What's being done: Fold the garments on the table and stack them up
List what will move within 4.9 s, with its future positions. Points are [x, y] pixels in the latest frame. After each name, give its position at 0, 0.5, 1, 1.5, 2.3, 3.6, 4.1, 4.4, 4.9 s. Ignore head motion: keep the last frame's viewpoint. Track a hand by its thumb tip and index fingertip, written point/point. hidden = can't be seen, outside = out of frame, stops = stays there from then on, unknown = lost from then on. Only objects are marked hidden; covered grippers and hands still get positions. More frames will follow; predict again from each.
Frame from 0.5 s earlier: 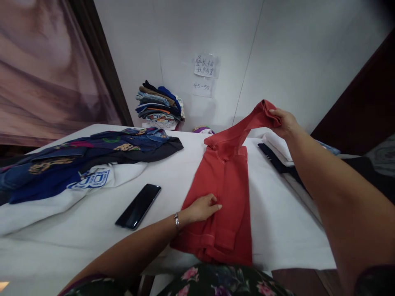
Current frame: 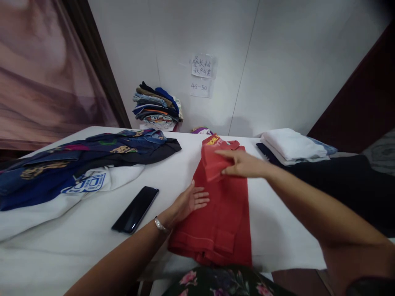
red long-sleeved collared shirt: [219, 196] [219, 199] [216, 196] [217, 196] [206, 198] [210, 191] [208, 200] stops
left hand: [196, 181]/[206, 189] [202, 198]/[204, 189] [186, 210]/[184, 199] [191, 212]/[192, 196] [169, 176]/[174, 171] unknown
right hand: [224, 172]/[214, 153] [205, 199]/[198, 190] [213, 178]/[212, 172] [237, 166]/[242, 162] [261, 213]/[253, 212] [256, 162]/[256, 160] [275, 188]/[274, 187] [276, 184]/[274, 185] [256, 172]/[260, 173]

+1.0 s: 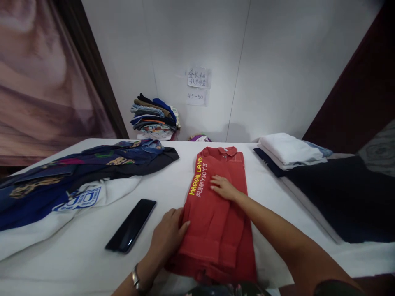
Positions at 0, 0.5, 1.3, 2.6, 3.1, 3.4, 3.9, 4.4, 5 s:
red long-sleeved collared shirt: [216, 206] [217, 205] [206, 208] [209, 201] [207, 211] [207, 212] [206, 210] [205, 208] [210, 200]
left hand: [185, 223]/[183, 211] [190, 224]/[191, 207] [167, 186]/[173, 181] unknown
right hand: [212, 186]/[211, 180] [236, 172]/[241, 168] [262, 222]/[255, 221] [255, 168]/[255, 166] [275, 194]/[275, 193] [276, 190]/[275, 191] [256, 178]/[260, 179] [263, 176]/[266, 177] [270, 171]/[270, 170]

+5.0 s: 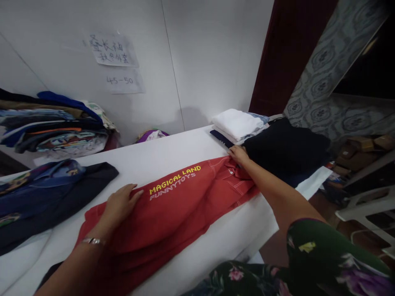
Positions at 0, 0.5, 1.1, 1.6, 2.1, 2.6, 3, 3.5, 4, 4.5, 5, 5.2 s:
red long-sleeved collared shirt: [176, 210] [176, 219] [173, 241] [170, 244] [162, 268] [152, 274] stops
left hand: [142, 193]/[139, 187] [160, 211]/[155, 198] [117, 219]/[109, 219] [104, 220]/[92, 215] [119, 215]/[104, 209] [165, 233]/[167, 209] [148, 227]/[164, 214] [153, 236]/[164, 215] [165, 220]/[159, 203] [174, 232]/[171, 209] [168, 222]/[171, 212] [167, 222]/[172, 214]
right hand: [227, 153]/[228, 152] [218, 172]/[217, 166] [221, 171]/[219, 168] [220, 171]/[219, 167] [214, 182]/[206, 172] [211, 184]/[203, 182] [214, 188]/[204, 186] [179, 190]/[182, 176] [186, 188]/[187, 178] [191, 197]/[186, 187] [187, 199]/[185, 188] [183, 205]/[182, 189]

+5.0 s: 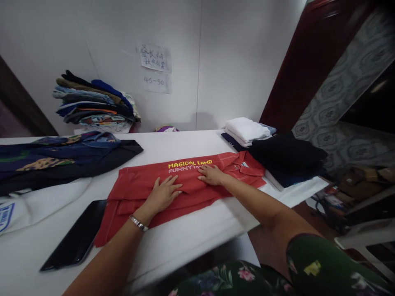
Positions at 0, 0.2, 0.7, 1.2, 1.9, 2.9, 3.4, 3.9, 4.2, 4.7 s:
left hand: [179, 190]/[182, 186] [179, 190]/[182, 187] [183, 191]/[181, 186] [180, 192]/[180, 187] [182, 193]/[182, 188] [137, 178]/[127, 176] [141, 176]/[136, 176] [131, 179]/[121, 175] [169, 168]/[166, 164] [196, 185]/[193, 173]
right hand: [197, 177]/[195, 170] [193, 181]/[193, 170] [215, 160]/[219, 156] [225, 159]/[228, 156] [207, 166]/[206, 159] [198, 179]/[196, 173] [198, 180]/[195, 172] [199, 179]/[195, 172] stops

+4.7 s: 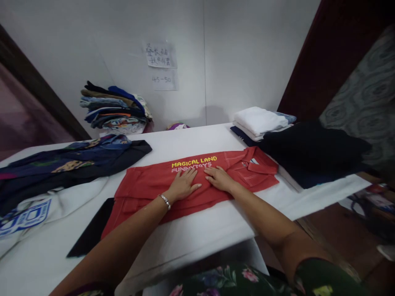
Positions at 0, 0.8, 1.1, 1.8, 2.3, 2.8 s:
left hand: [200, 184]/[198, 171] [209, 195]/[208, 177] [209, 194]/[208, 177] [208, 193]/[208, 177] [161, 180]/[156, 178] [142, 176]/[130, 175]
right hand: [205, 177]/[201, 171] [229, 176]/[229, 164] [215, 183]/[213, 172] [217, 173]/[213, 165] [207, 180]/[204, 170] [207, 180]/[204, 171]

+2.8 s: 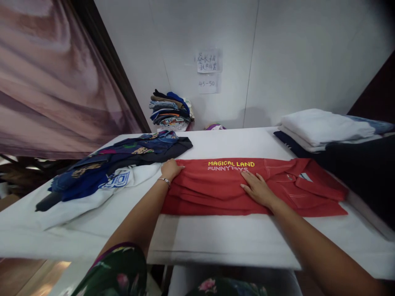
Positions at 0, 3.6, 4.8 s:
red long-sleeved collared shirt: [239, 187] [222, 184] [233, 187]
left hand: [184, 166]/[175, 164] [252, 214]/[251, 202] [182, 170]/[178, 170]
right hand: [242, 184]/[240, 174] [204, 166]/[209, 166] [258, 165]/[255, 163]

